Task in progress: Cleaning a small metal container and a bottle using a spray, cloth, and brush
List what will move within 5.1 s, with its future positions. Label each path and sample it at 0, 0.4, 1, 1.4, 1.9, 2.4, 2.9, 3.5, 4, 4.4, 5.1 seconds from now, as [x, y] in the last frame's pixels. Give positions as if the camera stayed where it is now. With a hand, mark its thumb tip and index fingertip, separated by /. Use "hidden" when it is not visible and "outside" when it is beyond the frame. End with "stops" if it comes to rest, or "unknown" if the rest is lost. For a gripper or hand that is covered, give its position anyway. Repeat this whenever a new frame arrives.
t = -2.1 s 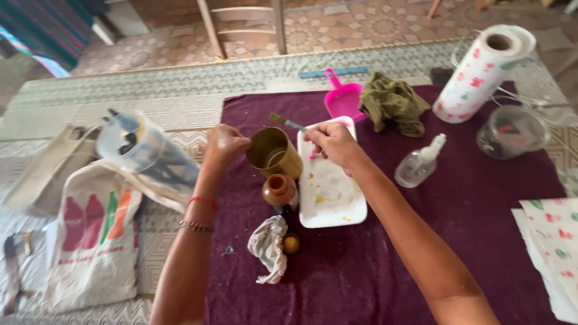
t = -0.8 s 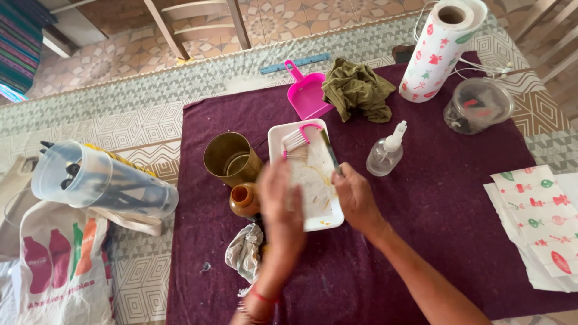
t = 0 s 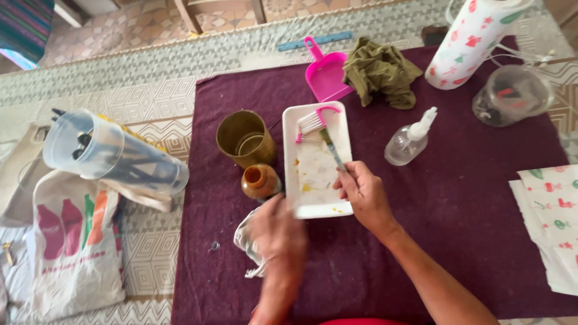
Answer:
small teal paintbrush: [335, 154] [330, 156] [343, 147] [327, 154] [345, 180] [333, 190] [332, 188] [332, 190] [335, 190] [334, 189] [330, 187]
stained white cloth: [247, 238] [240, 207] [337, 160] [320, 177] [323, 173] [331, 175] [329, 175] stops
clear spray bottle: [408, 141] [408, 141] [408, 141] [408, 141] [408, 141] [408, 141] [393, 173] [375, 220] [376, 224] [372, 224] [382, 231]
left hand: [293, 210]/[279, 195] [236, 221]/[235, 223] [340, 181]/[339, 165] [326, 183]/[310, 178] [297, 175]/[313, 157] [328, 190]/[325, 165] [279, 173]/[315, 153] [281, 177]/[322, 155] [283, 177]/[326, 157] [280, 177]/[323, 155] [277, 176]/[321, 153]
right hand: [340, 172]/[338, 174] [334, 176]/[332, 185] [339, 171]/[331, 170] [337, 179]/[341, 176] [349, 202]/[349, 195] [397, 171]/[407, 174] [374, 166]/[378, 137] [352, 197]/[348, 189] [352, 199]/[351, 195] [349, 201]/[347, 194] [351, 207]/[352, 205]

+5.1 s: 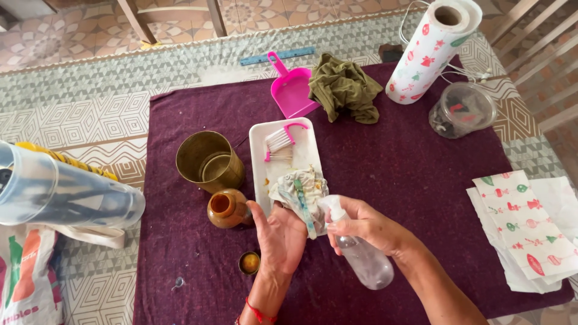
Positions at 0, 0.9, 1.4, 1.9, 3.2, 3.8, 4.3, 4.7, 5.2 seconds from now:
small teal paintbrush: [305, 208] [311, 208] [310, 208] [309, 209] [312, 204] [315, 219] [312, 207] [320, 223] [315, 221]
clear spray bottle: [359, 248] [356, 249] [360, 245] [359, 244] [365, 185] stops
left hand: [248, 200]/[293, 171] [254, 200]/[296, 175] [255, 198]/[294, 175] [254, 197]/[297, 173] [267, 205]/[287, 207] [309, 207]/[301, 201] [302, 210]/[294, 199] [310, 207]/[301, 202] [295, 199]/[293, 191]
right hand: [328, 228]/[328, 225] [326, 232]/[319, 222] [331, 224]/[329, 218] [331, 226]/[332, 219] [317, 242]/[315, 234] [318, 228]/[326, 229] [321, 225]/[338, 234] [320, 231]/[338, 240] [324, 235]/[345, 240]

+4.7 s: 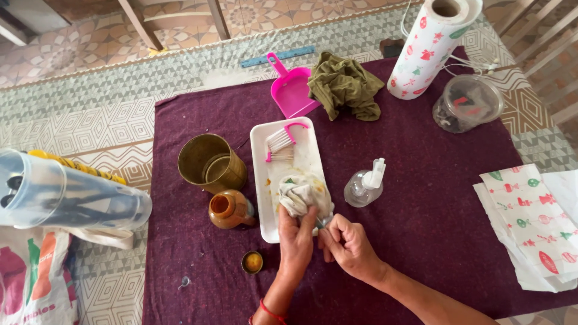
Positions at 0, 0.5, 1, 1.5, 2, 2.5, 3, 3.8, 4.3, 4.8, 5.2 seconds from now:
small teal paintbrush: [320, 225] [315, 223] [328, 214] [328, 215] [327, 226] [328, 221] [325, 219] [326, 205] [325, 201] [313, 217] [309, 231]
stained white cloth: [303, 199] [298, 197] [298, 208] [301, 207] [304, 206] [301, 208] [299, 210] [305, 204] [306, 204] [303, 206] [304, 211]
left hand: [311, 209]/[302, 203] [295, 201]/[294, 194] [302, 209]/[299, 209] [296, 206]/[293, 196] [299, 216]/[300, 218] [296, 203]/[295, 189] [297, 202]/[295, 197] [280, 214]/[293, 190] [320, 230]/[314, 235] [297, 209]/[274, 188] [285, 209]/[291, 198]
right hand: [320, 233]/[338, 242] [324, 236]/[345, 242] [350, 215]/[350, 217] [357, 221]/[356, 222] [343, 227]/[340, 225] [352, 218]/[348, 215] [349, 223]/[349, 217] [342, 222]/[343, 200] [332, 221]/[329, 233] [318, 231]/[316, 242] [314, 244]/[323, 252]

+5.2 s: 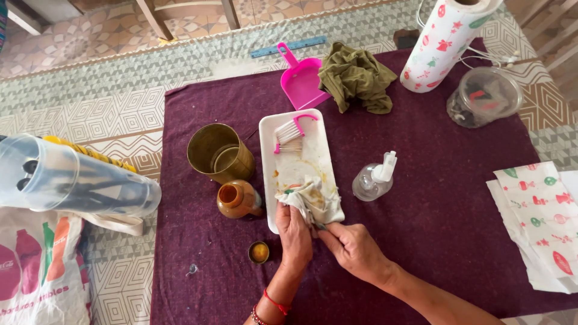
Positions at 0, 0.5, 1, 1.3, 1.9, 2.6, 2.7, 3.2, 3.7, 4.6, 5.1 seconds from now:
small teal paintbrush: [316, 222] [319, 223] [315, 224] [312, 230] [321, 197] [345, 203] [346, 201] [328, 203] [325, 200] [320, 215] [319, 219]
stained white cloth: [312, 201] [313, 197] [310, 205] [308, 208] [299, 205] [311, 192] [303, 188] [314, 199] [310, 190] [322, 200] [306, 185]
left hand: [292, 199]/[299, 188] [303, 202]/[280, 171] [295, 195]/[296, 211] [288, 195]/[297, 203] [282, 192]/[294, 168] [313, 208]/[312, 179] [315, 201]/[317, 181] [321, 212]/[299, 185] [292, 192]/[299, 179] [313, 200]/[316, 196] [308, 196]/[306, 184]
right hand: [320, 234]/[329, 243] [326, 230]/[310, 238] [320, 238]/[322, 242] [316, 244]/[322, 247] [331, 223]/[329, 239] [343, 227]/[344, 245] [342, 225]/[344, 242] [339, 225]/[340, 246] [335, 221]/[339, 245] [322, 232]/[330, 251] [323, 233]/[331, 250]

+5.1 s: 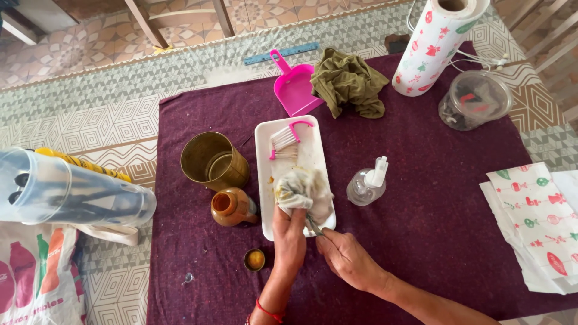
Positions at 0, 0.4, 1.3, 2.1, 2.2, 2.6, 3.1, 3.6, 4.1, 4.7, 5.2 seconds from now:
small teal paintbrush: [313, 225] [312, 217] [312, 219] [320, 202] [318, 204] [318, 226] [311, 223] [324, 229] [317, 233] [311, 220] [317, 223]
stained white cloth: [299, 191] [288, 196] [290, 213] [301, 204] [308, 200] [304, 204] [271, 201] [303, 198] [292, 215] [300, 222] [289, 209]
left hand: [301, 202]/[300, 191] [292, 205]/[293, 212] [284, 196]/[295, 194] [311, 224]/[303, 195] [321, 222]/[317, 182] [295, 205]/[294, 198] [270, 198]/[268, 193] [301, 211]/[294, 181] [291, 209]/[297, 213] [284, 197]/[306, 198] [300, 213]/[292, 218]
right hand: [317, 239]/[326, 256] [323, 230]/[333, 248] [332, 232]/[339, 255] [343, 222]/[346, 246] [339, 223]/[345, 247] [320, 236]/[333, 251] [331, 245]/[344, 265] [324, 236]/[339, 252] [327, 241]/[342, 260] [331, 234]/[343, 255] [335, 233]/[351, 254]

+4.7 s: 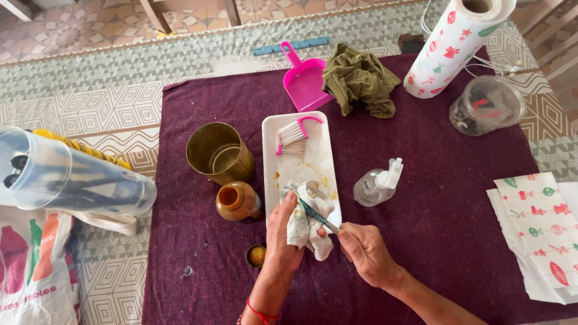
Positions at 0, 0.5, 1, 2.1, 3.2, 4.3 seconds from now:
small teal paintbrush: [321, 218] [327, 222] [331, 218] [329, 216] [341, 211] [327, 217]
stained white cloth: [308, 219] [297, 205] [305, 222] [309, 228] [307, 198] [315, 231]
left hand: [293, 194]/[315, 195] [308, 211]/[300, 215] [297, 200]/[310, 213] [308, 214]/[321, 223] [309, 206]/[315, 213] [300, 206]/[322, 235]
right hand: [341, 233]/[351, 256] [345, 233]/[360, 255] [354, 219]/[345, 234] [341, 220]/[337, 235] [354, 221]/[358, 222] [343, 217]/[351, 233]

